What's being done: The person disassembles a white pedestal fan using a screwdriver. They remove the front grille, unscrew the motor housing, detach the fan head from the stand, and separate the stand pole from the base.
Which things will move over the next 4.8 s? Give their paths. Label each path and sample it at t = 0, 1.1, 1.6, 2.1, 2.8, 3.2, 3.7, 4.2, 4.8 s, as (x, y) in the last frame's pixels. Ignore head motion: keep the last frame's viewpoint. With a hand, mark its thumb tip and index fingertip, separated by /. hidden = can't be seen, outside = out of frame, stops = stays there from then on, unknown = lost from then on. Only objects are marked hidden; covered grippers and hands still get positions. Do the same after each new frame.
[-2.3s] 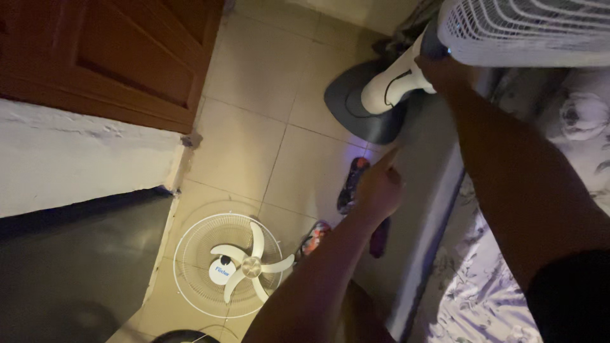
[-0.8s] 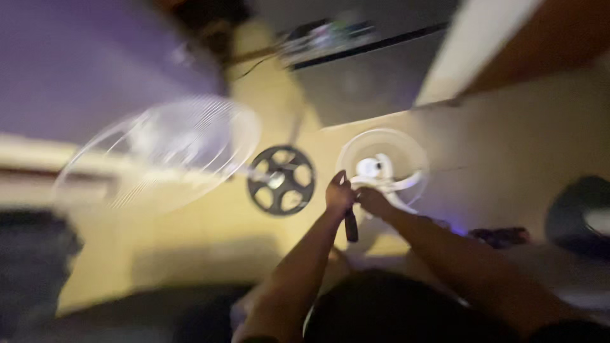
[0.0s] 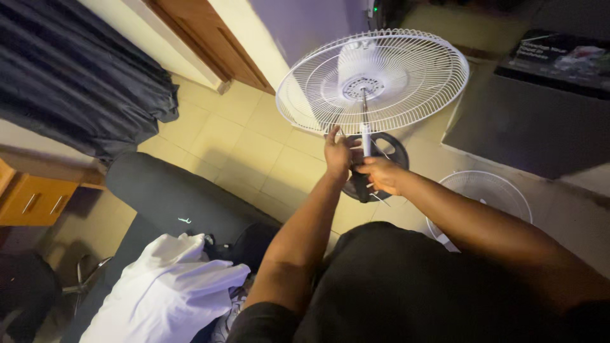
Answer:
black-handled screwdriver: (357, 160) (363, 136) (363, 133) (363, 134) (363, 134) (362, 135) (363, 132) (369, 127) (374, 122)
white pedestal fan with rear grille: (370, 84) (370, 84) (370, 84) (370, 84) (370, 84) (370, 84) (370, 84) (392, 57) (376, 62)
left hand: (344, 138)/(339, 128) (364, 105)/(368, 105) (364, 110)/(366, 103) (366, 113)/(366, 105) (365, 111)/(365, 105) (364, 111)/(365, 105) (365, 95)/(366, 82) (359, 38)/(358, 31) (358, 33)/(356, 28)
right hand: (357, 167)/(351, 168) (363, 139)/(360, 141) (363, 136)/(360, 139) (362, 136)/(358, 140) (361, 136)/(358, 141) (361, 139)/(355, 141) (358, 139)/(356, 139) (360, 140)/(364, 141) (362, 134)/(369, 138)

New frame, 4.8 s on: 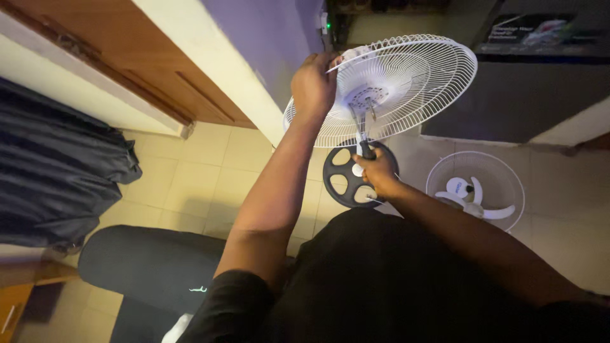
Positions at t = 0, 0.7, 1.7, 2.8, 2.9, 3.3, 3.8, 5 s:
black-handled screwdriver: (364, 143) (358, 147) (364, 149) (366, 151) (366, 151) (366, 153) (363, 155) (353, 152)
left hand: (340, 60)/(336, 54) (332, 68)/(331, 61) (334, 67)/(332, 64) (331, 76)/(334, 66) (330, 76)/(334, 66) (331, 78)/(334, 67) (332, 77)/(335, 70) (362, 156)/(339, 131)
right hand: (355, 157)/(362, 159) (358, 157)/(358, 162) (355, 166)/(364, 163) (360, 166)/(370, 156) (361, 166)/(370, 157) (360, 169)/(367, 155) (361, 171)/(362, 165) (354, 167)/(347, 161)

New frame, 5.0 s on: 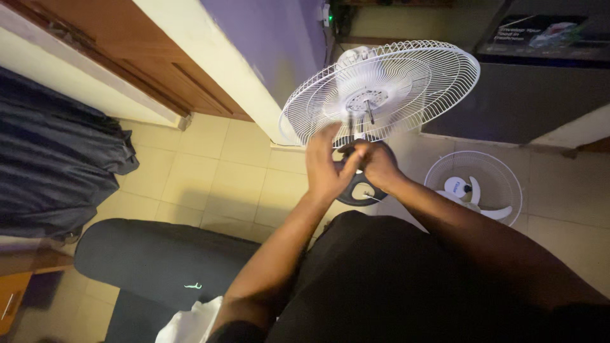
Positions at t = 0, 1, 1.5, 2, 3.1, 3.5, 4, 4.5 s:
black-handled screwdriver: (351, 146) (313, 76) (315, 71) (313, 70) (320, 71) (319, 73) (320, 70) (320, 69)
white pedestal fan with rear grille: (375, 95) (390, 85) (385, 83) (380, 81) (383, 86) (382, 86) (385, 84) (385, 82)
left hand: (361, 150)/(338, 125) (324, 74)/(327, 68) (322, 76)/(328, 66) (322, 73)/(328, 62) stops
right hand: (352, 160)/(344, 154) (355, 104)/(349, 110) (355, 102)/(353, 108) (356, 106)/(351, 110) (357, 102)/(352, 107) (353, 102)/(355, 105) (354, 100)/(352, 104) (359, 101)/(352, 106)

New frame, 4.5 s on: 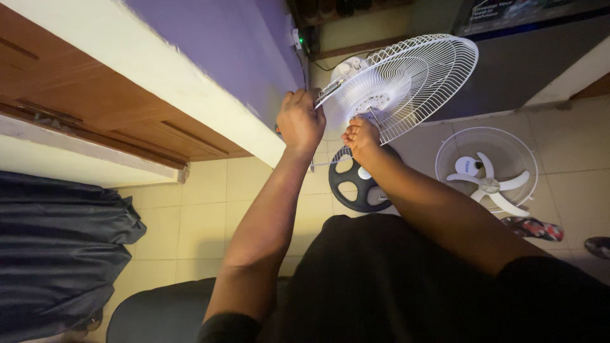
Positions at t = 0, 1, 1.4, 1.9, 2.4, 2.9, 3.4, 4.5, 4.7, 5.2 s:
right hand: (357, 118)/(352, 124) (353, 120)/(353, 122) (355, 118)/(350, 126) (362, 122)/(360, 123) (370, 102)/(365, 107) (363, 100)/(362, 105) (368, 99)/(366, 105) (367, 98)/(365, 103) (373, 98)/(368, 105) (373, 101)/(368, 107)

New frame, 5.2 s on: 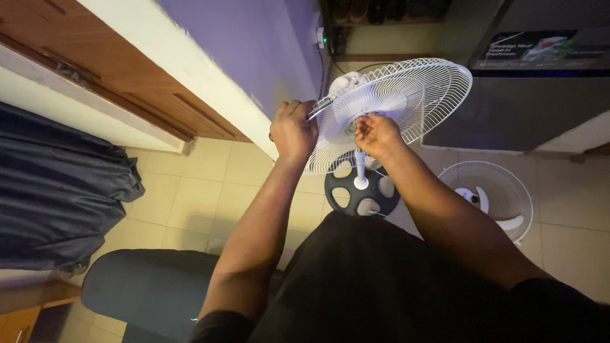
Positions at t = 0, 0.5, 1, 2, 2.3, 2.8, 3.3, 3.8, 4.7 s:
right hand: (370, 115)/(364, 120) (369, 115)/(362, 120) (368, 116)/(363, 120) (380, 128)/(378, 119) (376, 121)/(376, 124) (382, 116)/(377, 120) (376, 116)/(378, 118) stops

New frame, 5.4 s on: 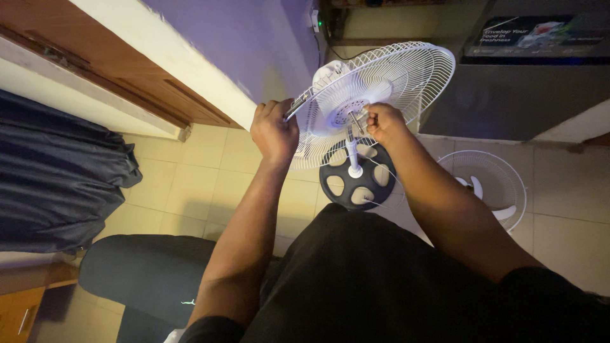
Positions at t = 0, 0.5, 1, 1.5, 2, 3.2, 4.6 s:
right hand: (370, 109)/(369, 109) (370, 114)/(368, 116) (357, 119)/(353, 123) (357, 121)/(354, 124) (357, 123)/(355, 126) (352, 124)/(352, 126) (358, 124)/(355, 127)

